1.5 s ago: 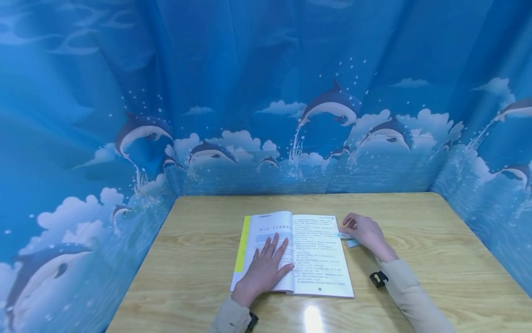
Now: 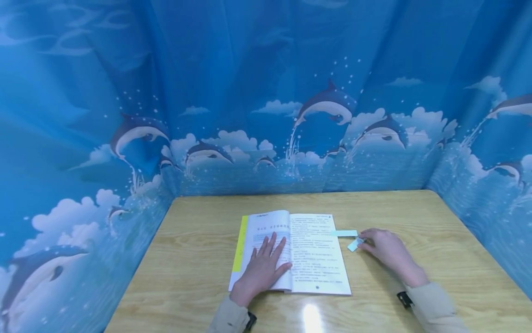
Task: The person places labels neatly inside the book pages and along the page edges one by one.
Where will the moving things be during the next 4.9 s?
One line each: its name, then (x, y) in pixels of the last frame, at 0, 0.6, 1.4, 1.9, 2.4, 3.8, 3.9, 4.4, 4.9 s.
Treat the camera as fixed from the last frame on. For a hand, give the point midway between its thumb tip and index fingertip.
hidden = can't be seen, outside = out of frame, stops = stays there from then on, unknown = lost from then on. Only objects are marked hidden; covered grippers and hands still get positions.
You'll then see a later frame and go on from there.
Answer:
light blue sticky label pad: (355, 244) (360, 248) (364, 252) (366, 250) stops
right hand: (357, 245) (357, 251) (364, 247) (366, 249) (366, 254) (364, 251) (364, 252) (366, 243) (369, 240)

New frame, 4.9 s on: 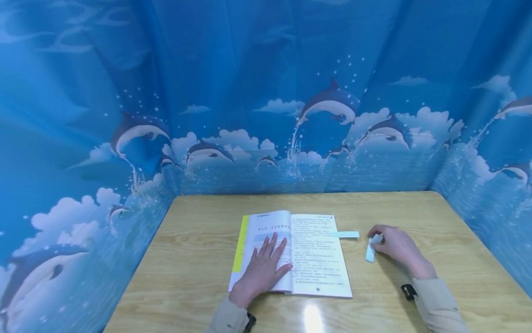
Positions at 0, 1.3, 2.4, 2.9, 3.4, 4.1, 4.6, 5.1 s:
light blue sticky label pad: (371, 252) (373, 256) (370, 255) (370, 255) (370, 255) (373, 257) (374, 258) (373, 262)

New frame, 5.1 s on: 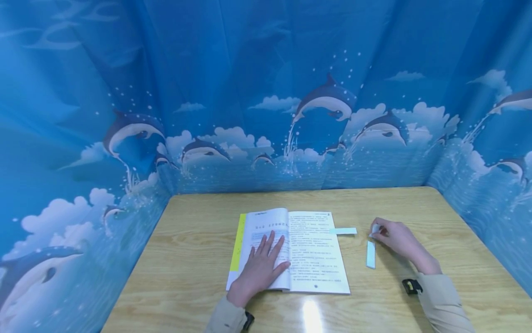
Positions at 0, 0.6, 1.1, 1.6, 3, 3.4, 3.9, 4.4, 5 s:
light blue label strip: (375, 229) (376, 227) (374, 225) (368, 226) (341, 240) (340, 241) stops
right hand: (371, 236) (371, 231) (370, 228) (359, 227) (336, 239) stops

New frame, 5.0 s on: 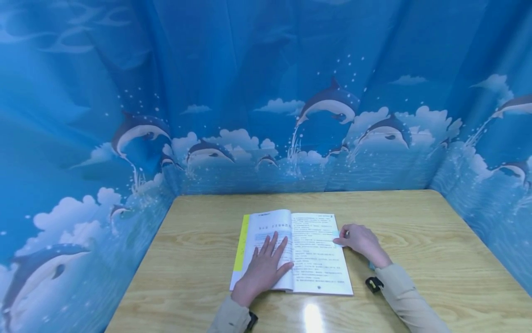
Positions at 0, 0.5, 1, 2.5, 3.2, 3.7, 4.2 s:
light blue sticky label pad: (372, 266) (372, 266) (372, 266) (374, 249) stops
right hand: (339, 243) (341, 244) (353, 233) (372, 250) (374, 243) stops

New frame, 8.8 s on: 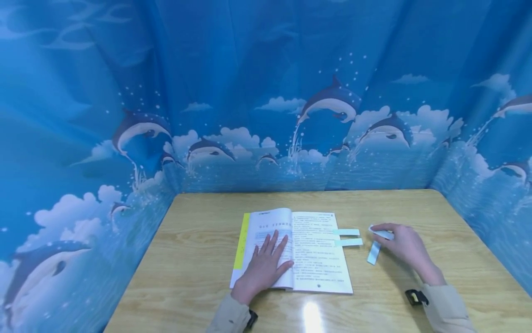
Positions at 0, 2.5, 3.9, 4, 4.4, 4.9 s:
light blue label strip: (382, 234) (344, 259) (353, 263) stops
right hand: (372, 232) (340, 261) (354, 246) (355, 243) (351, 240) (357, 238)

